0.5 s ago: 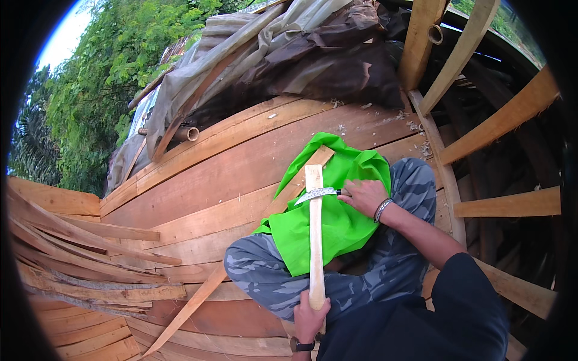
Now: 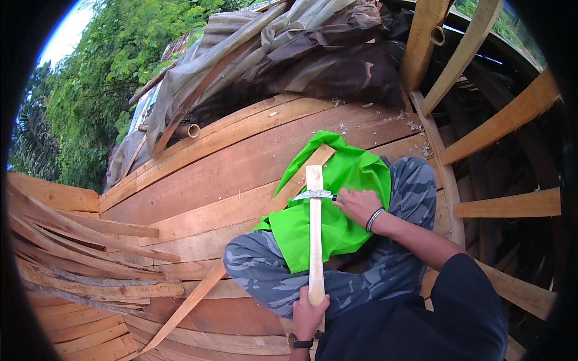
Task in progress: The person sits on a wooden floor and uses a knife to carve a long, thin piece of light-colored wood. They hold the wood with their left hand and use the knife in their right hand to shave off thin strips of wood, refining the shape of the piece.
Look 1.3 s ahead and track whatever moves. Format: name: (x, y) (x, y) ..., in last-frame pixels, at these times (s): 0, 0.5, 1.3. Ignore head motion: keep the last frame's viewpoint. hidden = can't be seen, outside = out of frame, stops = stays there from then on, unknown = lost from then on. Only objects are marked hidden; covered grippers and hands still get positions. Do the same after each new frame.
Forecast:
carving knife with dark handle: (322, 194) (319, 208) (326, 191)

